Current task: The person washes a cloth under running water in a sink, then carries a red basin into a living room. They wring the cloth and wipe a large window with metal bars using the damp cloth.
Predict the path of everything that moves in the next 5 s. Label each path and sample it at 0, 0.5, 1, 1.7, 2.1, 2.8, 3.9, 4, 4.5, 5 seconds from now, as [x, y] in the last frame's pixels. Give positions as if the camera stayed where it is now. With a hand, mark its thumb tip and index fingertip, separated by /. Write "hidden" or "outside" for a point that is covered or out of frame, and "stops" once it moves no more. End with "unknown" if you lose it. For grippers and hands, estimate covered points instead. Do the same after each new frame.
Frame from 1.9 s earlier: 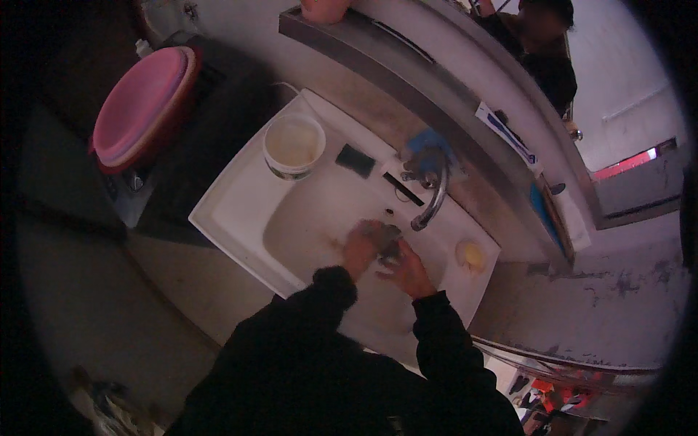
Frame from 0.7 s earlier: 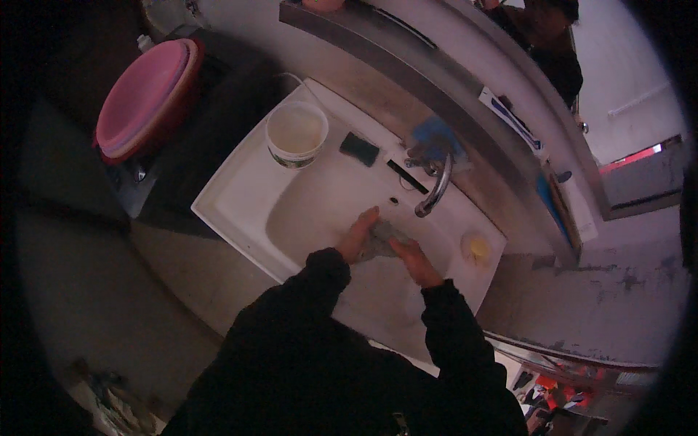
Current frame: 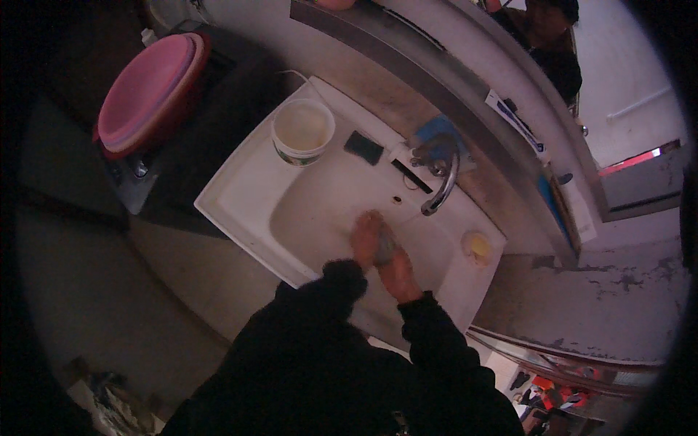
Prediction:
gray cloth: [384, 246] [393, 234] [388, 245] [385, 245] [386, 238] [398, 249] [379, 227] [389, 231] [378, 229] [373, 238]
left hand: [380, 231]/[375, 219] [402, 246]/[394, 229] [377, 229]/[382, 223] [391, 238]/[389, 216] [400, 241]/[394, 219] [394, 241]/[384, 225] [374, 202]/[380, 203] [396, 224]/[393, 207] [389, 223]/[379, 212] [345, 231]/[351, 218]
right hand: [384, 249]/[378, 233] [403, 245]/[391, 229] [409, 232]/[393, 227] [399, 241]/[389, 227] [402, 238]/[388, 222] [409, 232]/[400, 219] [401, 226]/[393, 214] [406, 221]/[388, 211] [385, 214]/[374, 209] [409, 222]/[397, 219]

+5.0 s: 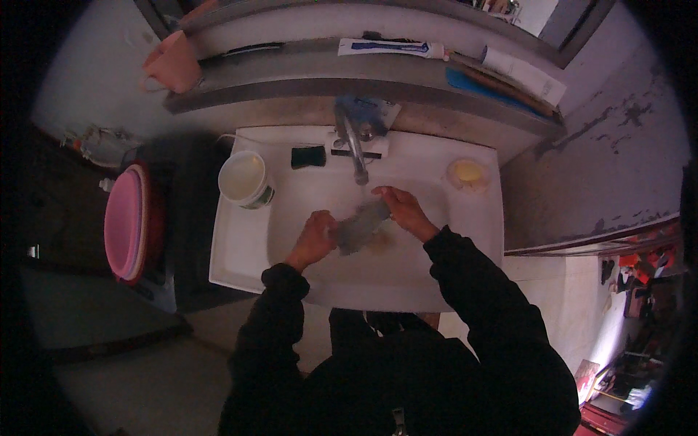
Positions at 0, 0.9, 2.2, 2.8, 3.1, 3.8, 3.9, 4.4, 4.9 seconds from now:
gray cloth: [361, 226] [383, 225] [386, 219] [374, 210] [366, 222] [369, 226] [377, 223] [360, 209] [385, 214]
left hand: [335, 234]/[333, 220] [407, 242]/[398, 227] [394, 227]/[382, 208] [379, 207]/[369, 205] [372, 210]/[366, 206] [358, 222]/[360, 207] [371, 231]/[375, 215] [396, 221]/[389, 218] [381, 216]/[379, 215]
right hand: [381, 193]/[373, 196] [387, 215]/[371, 214] [385, 205]/[376, 202] [350, 215]/[351, 209] [358, 201]/[360, 205] [385, 207]/[391, 211] [392, 200]/[396, 204] [401, 219]/[397, 208] [373, 216]/[365, 211]

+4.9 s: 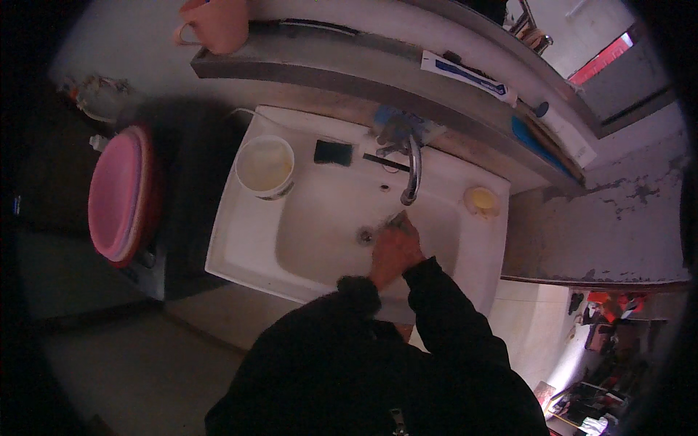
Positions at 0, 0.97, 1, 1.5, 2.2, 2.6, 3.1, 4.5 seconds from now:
gray cloth: [397, 223] [389, 224] [389, 224] [385, 225] [384, 219] [384, 216] [404, 221] [416, 230]
left hand: [395, 226]/[390, 223] [405, 229]/[400, 208] [399, 224]/[395, 204] [394, 217]/[393, 200] [390, 213]/[381, 213] [358, 226]/[352, 219] [386, 231]/[385, 222] [415, 230]/[409, 210]
right hand: [386, 224]/[376, 216] [409, 222]/[394, 211] [403, 224]/[389, 212] [395, 213]/[379, 201] [379, 208]/[375, 204] [406, 210]/[402, 210] [416, 222]/[416, 205] [421, 210]/[400, 200]

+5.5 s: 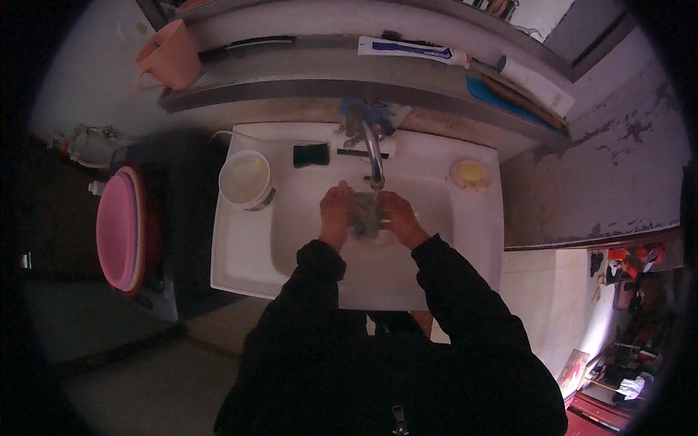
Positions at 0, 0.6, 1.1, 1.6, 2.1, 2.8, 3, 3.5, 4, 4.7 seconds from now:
gray cloth: [365, 214] [389, 204] [388, 211] [389, 205] [378, 221] [380, 226] [374, 207] [376, 204] [371, 211] [394, 213]
left hand: [350, 187]/[350, 191] [351, 229]/[347, 211] [353, 204]/[352, 193] [369, 200]/[377, 194] [382, 211]/[374, 197] [381, 207]/[381, 198] [381, 195]/[373, 187] [389, 204]/[375, 194] [374, 220]/[366, 213] [366, 219]/[365, 210]
right hand: [381, 203]/[373, 199] [395, 200]/[386, 190] [415, 198]/[407, 187] [415, 199]/[412, 191] [379, 203]/[370, 205] [377, 204]/[373, 200] [384, 191]/[372, 190] [366, 206]/[361, 200] [378, 196]/[376, 191] [427, 185]/[422, 190]

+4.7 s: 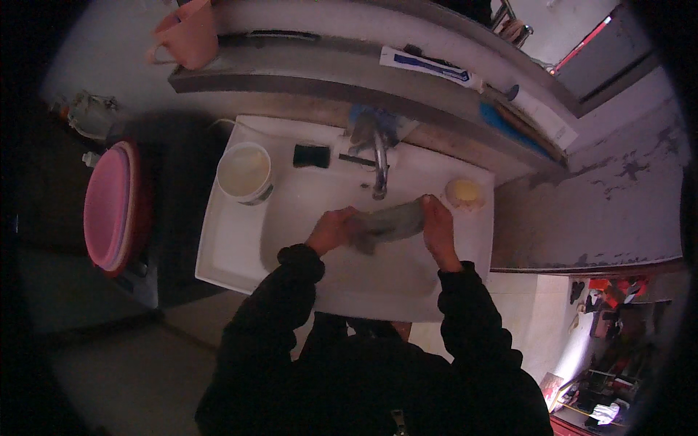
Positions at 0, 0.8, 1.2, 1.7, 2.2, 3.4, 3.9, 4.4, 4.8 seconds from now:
gray cloth: [387, 223] [355, 237] [370, 216] [366, 224] [363, 233] [377, 225] [375, 232] [391, 236] [395, 226]
left hand: [359, 226]/[358, 217] [355, 216]/[357, 213] [380, 209]/[375, 191] [381, 214]/[375, 200] [369, 211]/[363, 206] [372, 225]/[377, 216] [407, 243]/[405, 234] [378, 212]/[375, 206] [383, 213]/[375, 198]
right hand: [423, 199]/[417, 204] [369, 219]/[356, 217] [372, 220]/[366, 212] [382, 209]/[364, 202] [349, 213]/[346, 208] [397, 228]/[384, 215] [399, 219]/[385, 218] [387, 211]/[376, 206] [399, 209]/[386, 198]

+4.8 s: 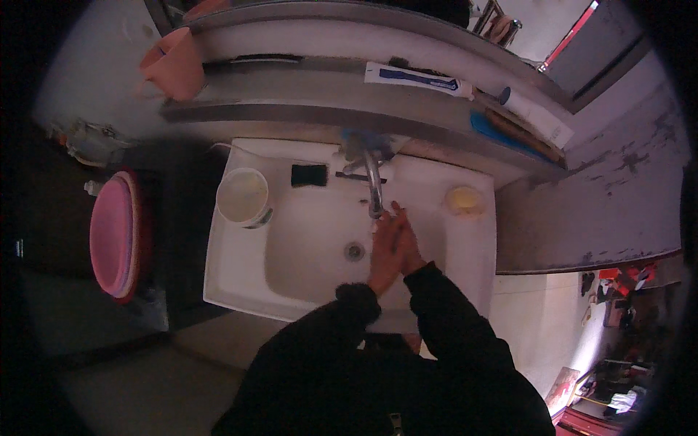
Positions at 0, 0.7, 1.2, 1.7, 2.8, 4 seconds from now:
gray cloth: [397, 238] [386, 233] [365, 244] [369, 237] [354, 227] [382, 233]
left hand: [385, 226]/[375, 211] [392, 231]/[381, 219] [369, 223]/[366, 222] [325, 212]/[327, 207] [353, 215]/[353, 205] [389, 242]/[386, 218]
right hand: [400, 221]/[386, 210] [373, 228]/[362, 212] [357, 229]/[361, 227] [380, 250]/[380, 244] [377, 242]/[379, 223] [373, 232]/[371, 214]

